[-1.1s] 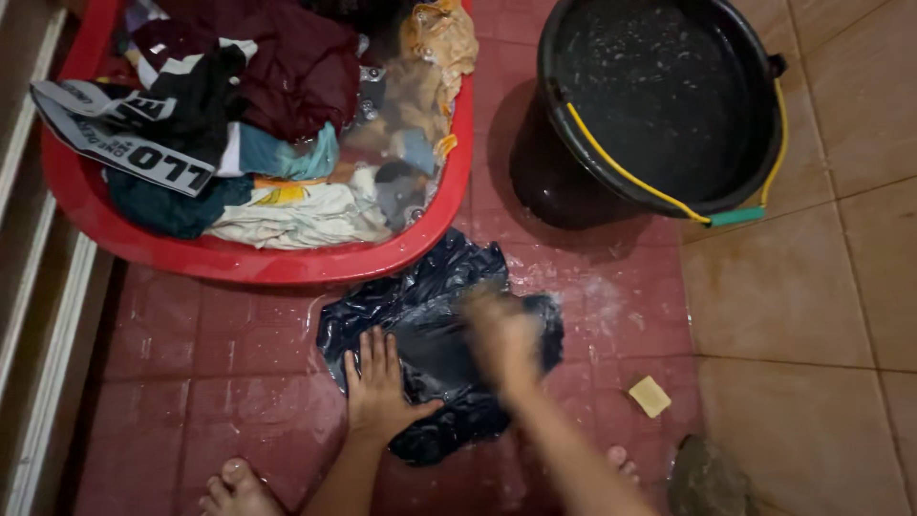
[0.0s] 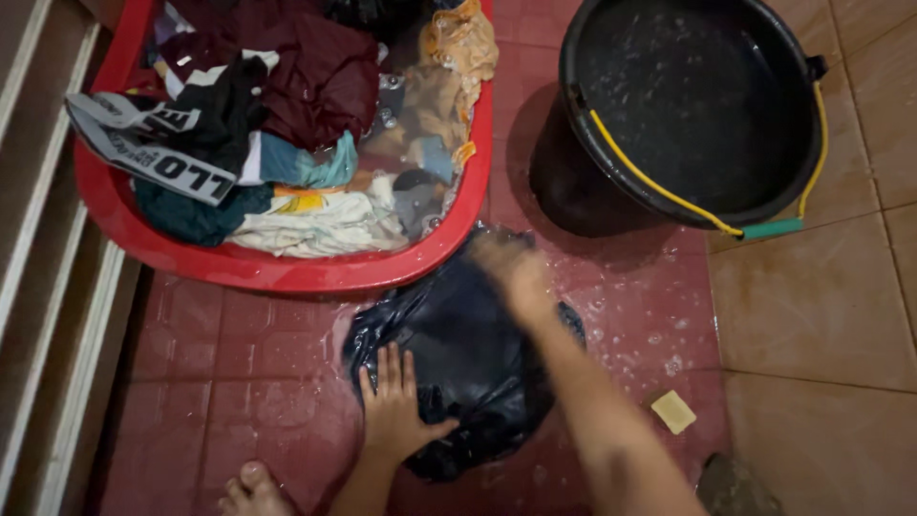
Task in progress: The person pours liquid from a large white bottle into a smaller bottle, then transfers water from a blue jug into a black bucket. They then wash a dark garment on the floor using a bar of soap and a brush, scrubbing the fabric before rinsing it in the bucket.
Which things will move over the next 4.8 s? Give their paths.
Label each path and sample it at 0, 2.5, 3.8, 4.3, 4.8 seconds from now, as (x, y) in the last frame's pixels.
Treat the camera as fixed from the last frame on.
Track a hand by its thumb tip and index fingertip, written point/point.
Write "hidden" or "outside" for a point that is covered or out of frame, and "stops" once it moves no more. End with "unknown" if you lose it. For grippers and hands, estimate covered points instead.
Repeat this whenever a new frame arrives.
dark navy garment: (461, 358) outside (619, 161) (682, 101) (612, 144)
wooden scrub brush: (490, 249) (695, 330) stops
left hand: (456, 427)/(403, 352) outside (612, 129)/(618, 122) (695, 20)/(685, 12) (593, 159)/(597, 132)
right hand: (491, 270)/(474, 254) outside (636, 155)/(633, 142) (761, 51)/(759, 60) (641, 159)/(620, 140)

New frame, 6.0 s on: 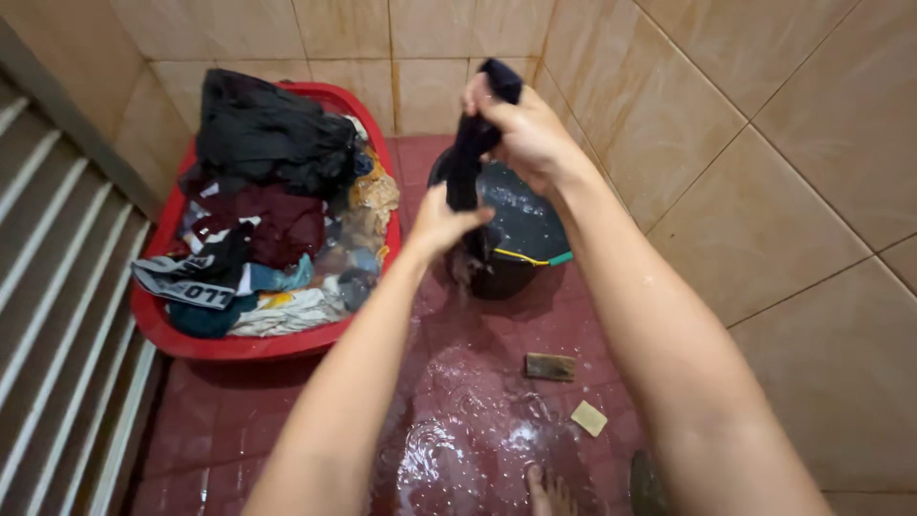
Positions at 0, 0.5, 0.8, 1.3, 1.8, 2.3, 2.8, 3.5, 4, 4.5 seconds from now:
dark navy garment: (471, 158) (431, 225) (437, 279) (451, 337) (457, 310) (446, 302) (421, 212) (361, 118) (72, 18) outside
left hand: (490, 213)/(481, 189) (409, 184)/(428, 170) (419, 228)/(411, 206) (432, 345)/(457, 300) (445, 327)/(441, 314) (450, 320)/(444, 310) (404, 190)/(405, 182) (313, 57)/(319, 70) outside outside
right hand: (477, 88)/(477, 105) (480, 252)/(466, 258) (472, 265)/(427, 262) (430, 350)/(421, 332) (456, 329)/(465, 324) (452, 315)/(461, 306) (434, 204)/(433, 194) (410, 81)/(404, 98) (211, 26)/(221, 59) outside

